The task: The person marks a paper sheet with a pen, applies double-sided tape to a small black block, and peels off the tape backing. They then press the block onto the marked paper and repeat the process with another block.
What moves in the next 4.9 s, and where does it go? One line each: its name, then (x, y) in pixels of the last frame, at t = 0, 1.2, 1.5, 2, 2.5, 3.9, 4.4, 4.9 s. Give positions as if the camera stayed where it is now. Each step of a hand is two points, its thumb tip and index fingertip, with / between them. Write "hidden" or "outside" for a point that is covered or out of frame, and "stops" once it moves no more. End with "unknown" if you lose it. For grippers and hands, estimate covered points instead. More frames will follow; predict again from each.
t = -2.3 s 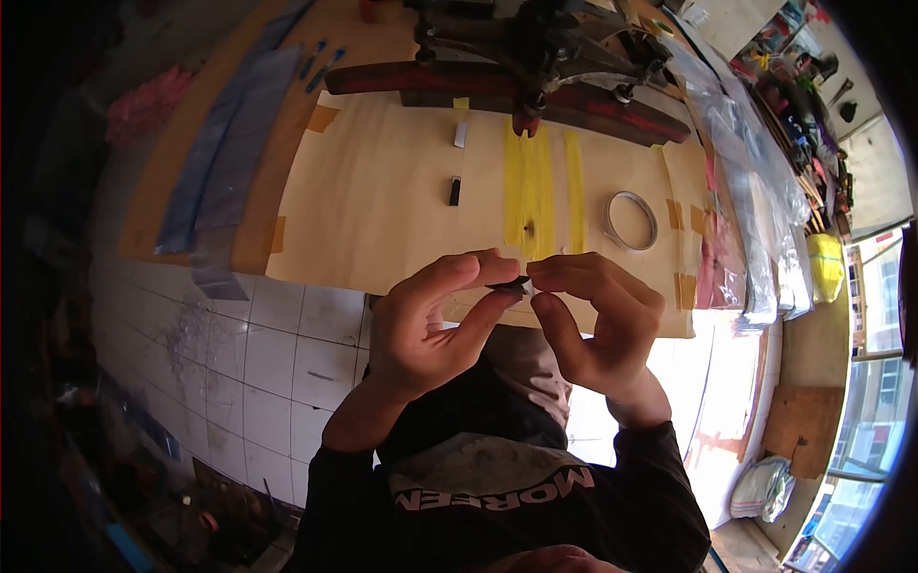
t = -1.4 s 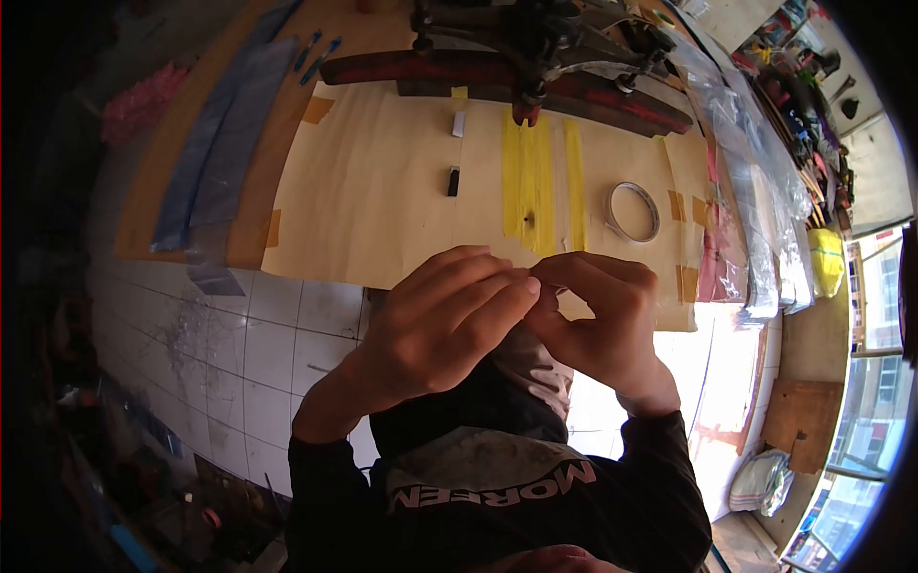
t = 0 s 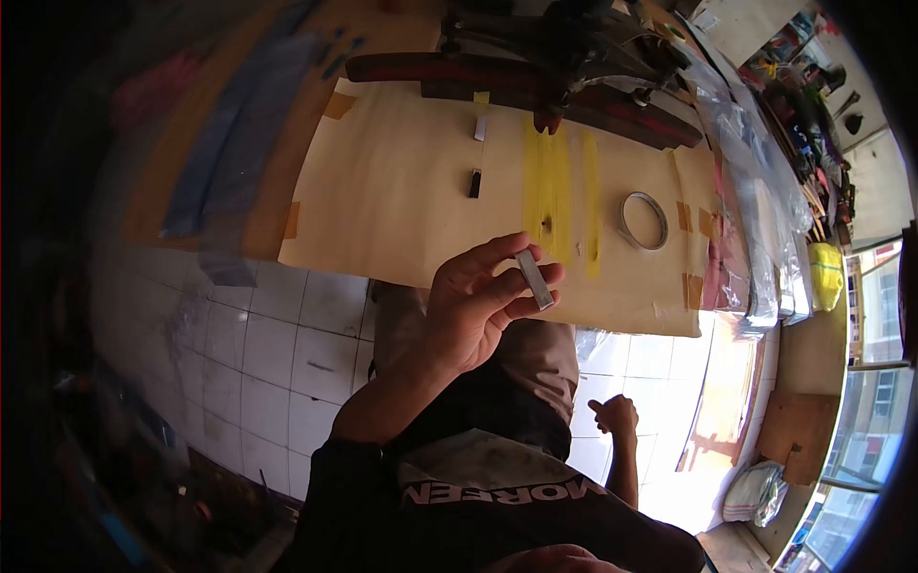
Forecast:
small black block with tape on one side: (534, 279) (548, 372) (552, 384) (574, 384) (594, 330) (552, 259) (557, 272) (535, 252)
left hand: (514, 278)/(520, 232) (510, 389)/(515, 352) (499, 384)/(508, 340) (525, 412)/(533, 374) (573, 359)/(574, 347) (528, 272)/(535, 252) (527, 274)/(539, 265) (512, 257)/(518, 246)
right hand: (598, 403)/(604, 412) (542, 388)/(575, 349) (554, 426)/(568, 362) (575, 409)/(591, 359) (617, 331)/(610, 296) (575, 254)/(569, 244) (579, 274)/(576, 261) (558, 253)/(552, 241)

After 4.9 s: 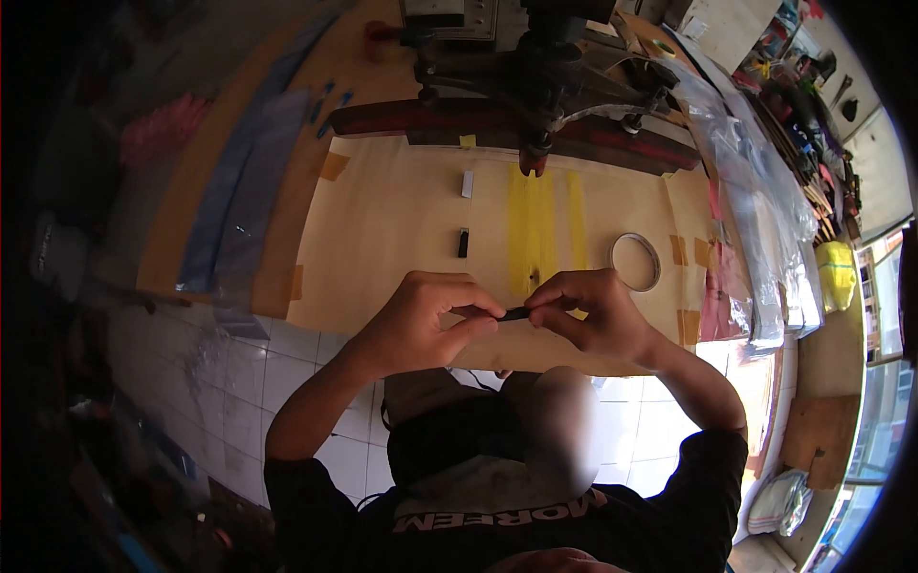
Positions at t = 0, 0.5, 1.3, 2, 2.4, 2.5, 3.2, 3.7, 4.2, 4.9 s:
small black block with tape on one side: (515, 314) (514, 315) (523, 316) (545, 309) (545, 308) (545, 308) (548, 309) (675, 230) (663, 201) (696, 175)
left hand: (492, 321)/(497, 310) (501, 313)/(512, 300) (519, 312)/(530, 269) (461, 198)/(456, 198) (463, 187)/(462, 181) (464, 187)/(464, 180) (463, 197)/(472, 180) (466, 293)/(474, 259) (496, 307)/(504, 274) (545, 358)/(555, 312)
right hand: (538, 312)/(532, 301) (532, 320)/(531, 312) (548, 322)/(541, 304) (564, 309)/(564, 297) (563, 309)/(565, 298) (564, 310)/(566, 299) (567, 311)/(567, 297) (691, 233)/(688, 220) (680, 197)/(673, 192) (702, 173)/(698, 172)

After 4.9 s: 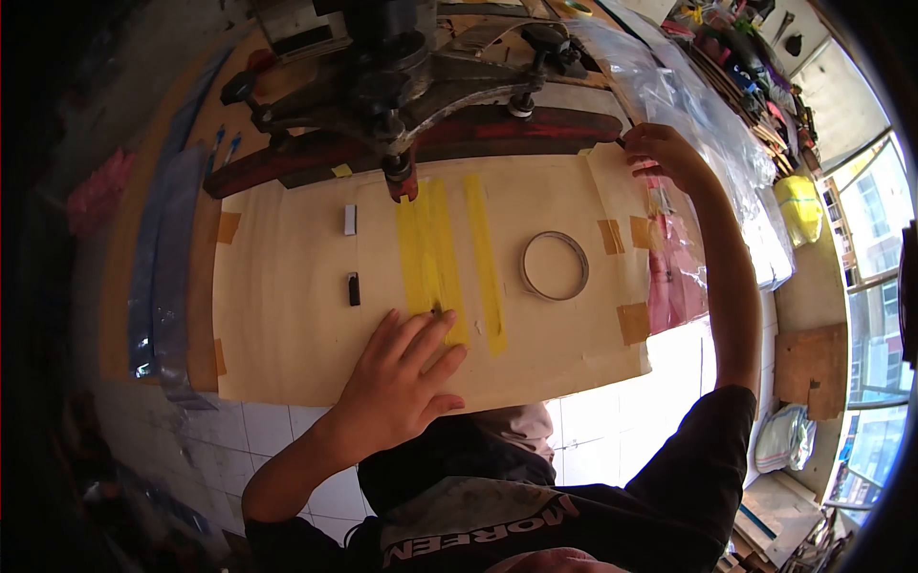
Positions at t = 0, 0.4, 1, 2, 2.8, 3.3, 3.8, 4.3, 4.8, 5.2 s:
small black block with tape on one side: (622, 143) (589, 107) (595, 97) (492, 278) (457, 299) (457, 306) (480, 344) (530, 358) (652, 87) (700, 100)
right hand: (629, 140)/(625, 140) (606, 106)/(594, 107) (608, 99)/(596, 92) (528, 259)/(502, 256) (490, 292)/(480, 288) (503, 279)/(473, 279) (502, 334)/(483, 327) (551, 351)/(542, 344) (656, 81)/(649, 81) (701, 108)/(689, 94)

